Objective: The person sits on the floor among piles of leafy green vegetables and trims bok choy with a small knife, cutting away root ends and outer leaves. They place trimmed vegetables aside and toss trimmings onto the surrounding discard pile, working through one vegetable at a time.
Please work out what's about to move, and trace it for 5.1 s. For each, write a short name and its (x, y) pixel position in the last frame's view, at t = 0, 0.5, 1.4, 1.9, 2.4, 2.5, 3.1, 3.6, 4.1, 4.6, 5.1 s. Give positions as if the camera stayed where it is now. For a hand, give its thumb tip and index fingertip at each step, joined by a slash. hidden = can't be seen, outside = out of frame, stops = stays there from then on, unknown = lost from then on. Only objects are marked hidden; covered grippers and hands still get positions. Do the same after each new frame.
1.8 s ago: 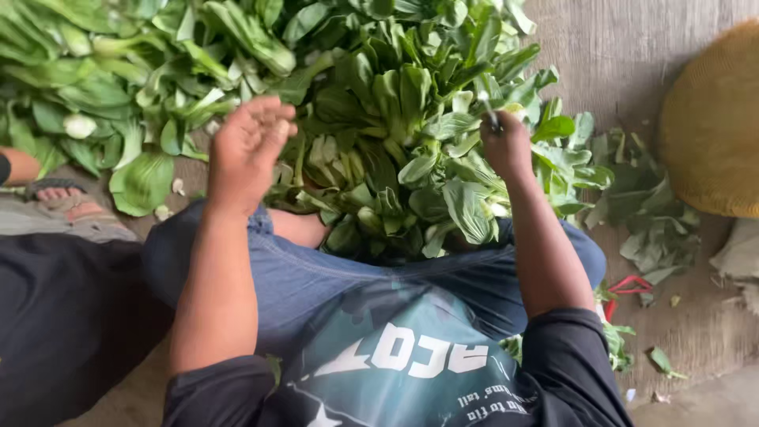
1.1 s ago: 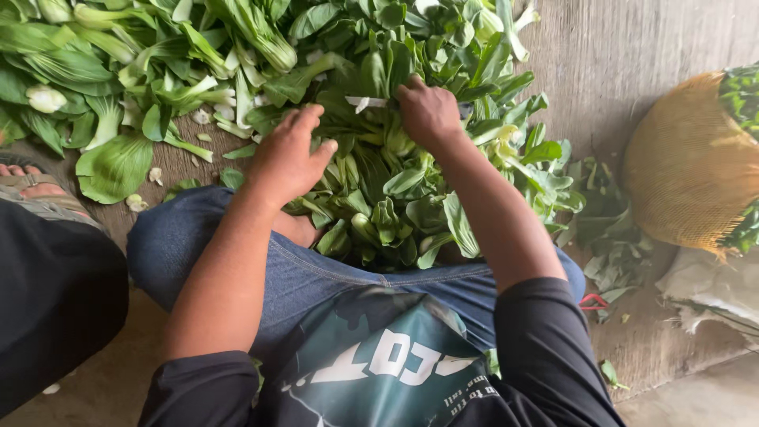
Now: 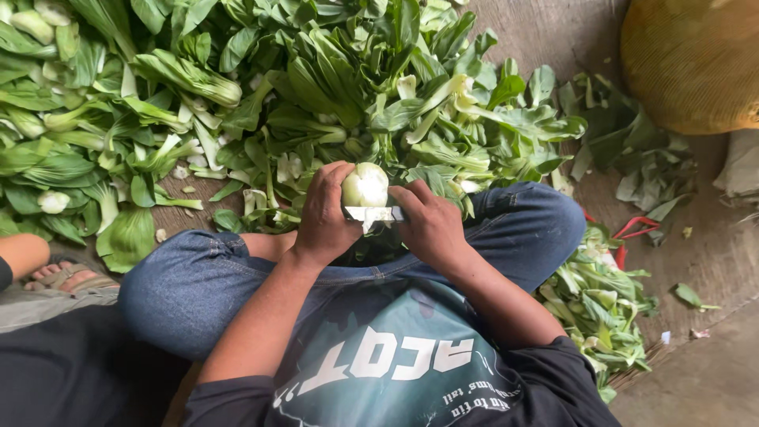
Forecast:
small knife: (379, 213) (390, 217) (394, 219) (402, 233) (400, 228) (402, 223) (438, 148) (378, 122) (408, 157) (359, 179) (359, 221)
bok choy with round pale base: (365, 190) (367, 213) (366, 216) (364, 217) (368, 226) (372, 230) (262, 165) hidden hidden hidden hidden
left hand: (375, 205)/(353, 166) (373, 238)/(357, 189) (381, 240)/(353, 191) (385, 245)/(351, 192) (386, 249)/(355, 201) (388, 252)/(358, 203) (152, 174)/(175, 163) (117, 164)/(103, 141) (229, 160)/(205, 140) (228, 169)/(216, 163) (230, 176)/(209, 163)
right hand: (397, 219)/(390, 189) (401, 223)/(394, 199) (371, 244)/(375, 187) (415, 224)/(413, 188) (403, 233)/(394, 199) (411, 230)/(400, 199) (424, 154)/(425, 142) (387, 133)/(389, 127) (366, 164)/(356, 152) (372, 175)/(368, 167) (365, 241)/(356, 214)

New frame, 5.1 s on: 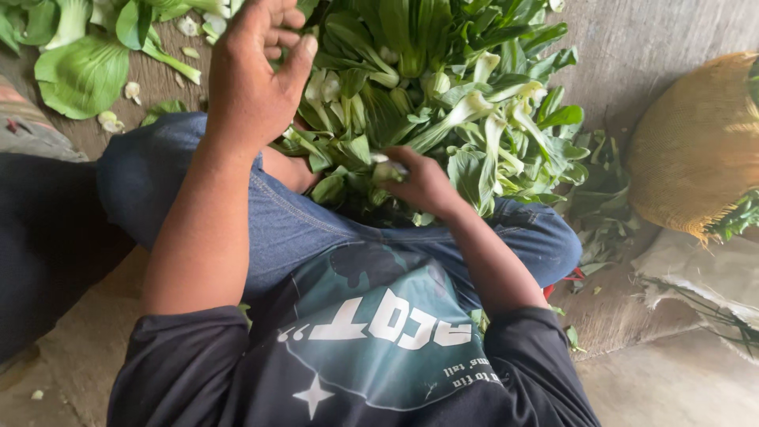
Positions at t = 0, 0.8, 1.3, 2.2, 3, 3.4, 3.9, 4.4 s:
small knife: (387, 163) (457, 96) (500, 103) (474, 83) (463, 128) (441, 158) (419, 162) (411, 143)
small bok choy: (387, 176) (401, 101) (358, 64) hidden hidden hidden hidden hidden
bok choy with pale green base: (435, 85) (435, 85) (435, 85) (435, 85) (433, 122) (409, 141) (401, 138) (401, 153)
left hand: (312, 45)/(297, 16) (398, 121)/(401, 89) (369, 84)/(362, 61) outside (387, 121)/(387, 69) (403, 165)/(410, 109) (404, 160)/(406, 110) (394, 170)/(399, 132)
right hand: (384, 185)/(386, 153) (418, 114)/(422, 83) (484, 117)/(505, 90) (465, 92)/(472, 87) (415, 145)/(441, 89) (406, 169)/(429, 116) (417, 171)/(421, 141) (412, 168)/(418, 148)

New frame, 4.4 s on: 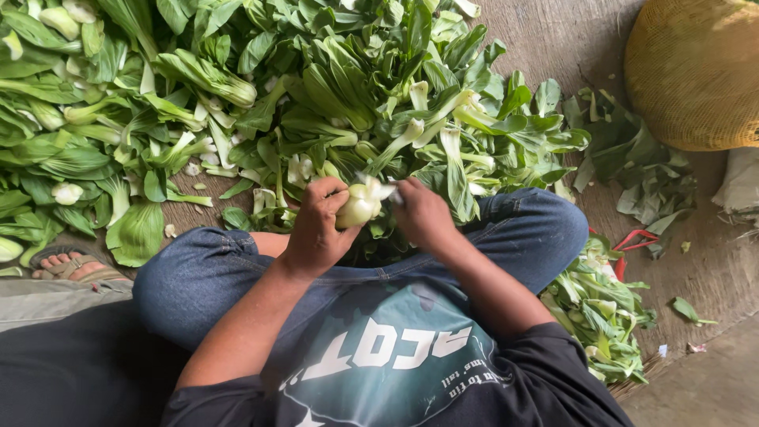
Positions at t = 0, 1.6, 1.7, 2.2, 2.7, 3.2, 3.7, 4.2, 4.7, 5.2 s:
small knife: (382, 189) (426, 116) (397, 92) (361, 66) (427, 122) (433, 165) (396, 181) (372, 177) (409, 154) (405, 153)
light green bok choy: hidden hidden hidden hidden (354, 142) (330, 135) (334, 159) (353, 176) (370, 159) (373, 156)
right hand: (392, 208)/(389, 190) (425, 133)/(430, 113) (404, 115)/(410, 81) (385, 71)/(389, 67) (396, 154)/(395, 145) (423, 176)/(432, 157) (414, 186)/(398, 151) (388, 184)/(371, 153) (396, 168)/(391, 137) (387, 158)/(395, 134)

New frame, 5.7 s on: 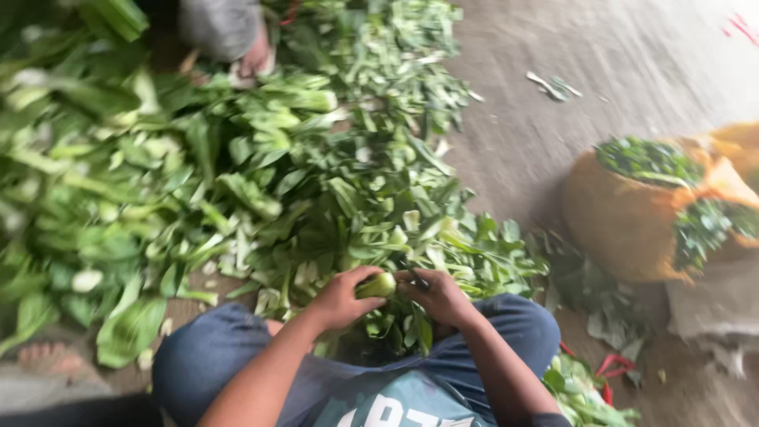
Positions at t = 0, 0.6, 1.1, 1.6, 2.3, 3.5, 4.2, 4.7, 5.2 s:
small knife: (416, 279) (399, 280) hidden hidden (422, 236) hidden hidden (457, 290) (385, 306)
light green bok choy: (377, 286) (377, 286) (379, 286) (394, 287) (346, 254) hidden hidden hidden hidden
plump leafy bok choy: hidden hidden hidden hidden hidden hidden (370, 257) (388, 278) (368, 290)
left hand: (381, 303)/(379, 273) (374, 297)/(378, 283) (364, 288)/(373, 275) (361, 290)/(374, 274) (354, 269)/(335, 269) (155, 226)/(157, 210) (326, 282)/(322, 245) (396, 301)/(380, 260) (380, 313)/(362, 273)
right hand: (405, 286)/(402, 274) (384, 295)/(385, 275) (391, 290)/(390, 268) (403, 273)/(408, 259) (412, 244)/(412, 237) (367, 277)/(369, 263) (386, 272)/(373, 245) (443, 293)/(443, 270) (404, 314)/(396, 283)

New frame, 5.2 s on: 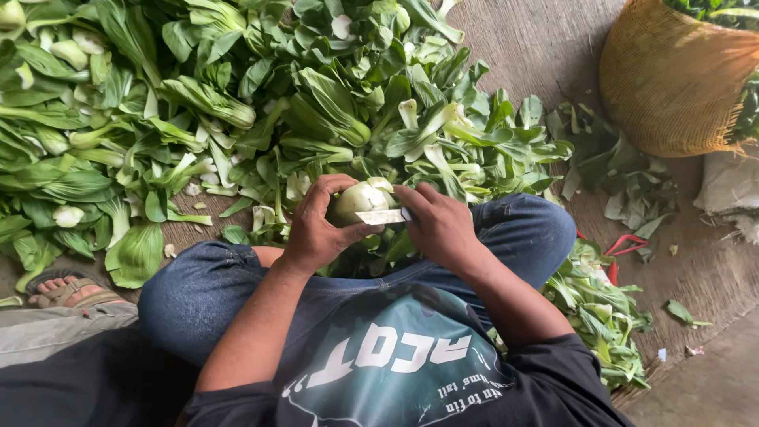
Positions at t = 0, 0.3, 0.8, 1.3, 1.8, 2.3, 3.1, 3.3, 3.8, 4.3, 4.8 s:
small knife: (385, 216) (383, 226) (412, 213) (511, 168) (405, 166) (427, 197) (420, 204) (409, 203) (384, 223) (425, 217) (374, 166)
plump leafy bok choy: (362, 203) (368, 214) (365, 205) (468, 190) (318, 201) hidden hidden hidden hidden hidden hidden
slender bok choy: hidden hidden hidden hidden hidden hidden (337, 190) (353, 185) (384, 212) (378, 227) (417, 236)
left hand: (379, 228)/(353, 184) (384, 243)/(362, 199) (382, 224)/(357, 188) (439, 150)/(417, 121) (302, 176)/(319, 172) unknown
right hand: (408, 222)/(396, 189) (407, 226)/(396, 197) (406, 229)/(403, 196) (476, 193)/(469, 179) (394, 183)/(388, 168) (413, 202)/(413, 184) (412, 212)/(412, 193) (415, 211)/(409, 184) (408, 222)/(397, 195) (418, 230)/(414, 211) (418, 220)/(419, 194)

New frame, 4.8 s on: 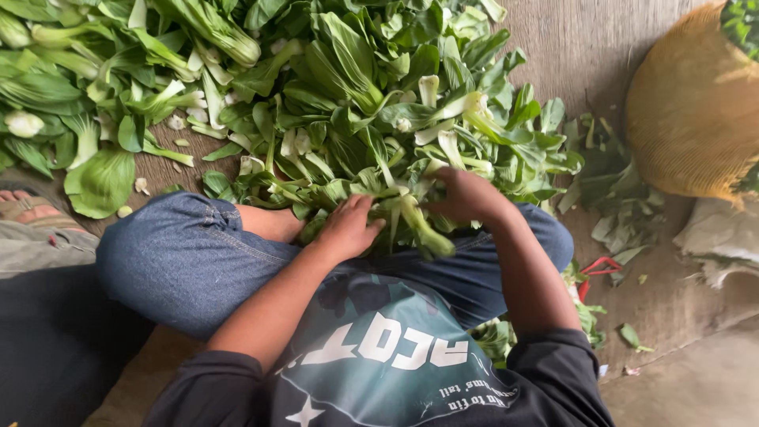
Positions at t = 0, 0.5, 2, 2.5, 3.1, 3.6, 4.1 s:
small knife: (384, 138) (348, 82) (411, 158) (382, 159) (415, 166) (399, 70) hidden
large long-leaved bok choy: (350, 69) (345, 49) (336, 189) (226, 144) (59, 76) hidden hidden
left hand: (382, 219)/(373, 197) (362, 213)/(352, 185) (327, 164)/(325, 142) (287, 157)/(298, 156) outside (103, 57)/outside (269, 71)/(255, 34)
right hand: (418, 205)/(424, 178) (349, 93)/(372, 66) (419, 177)/(421, 164) (391, 178)/(395, 164) (412, 174)/(420, 167) (397, 87)/(405, 85) (329, 76)/(354, 78)

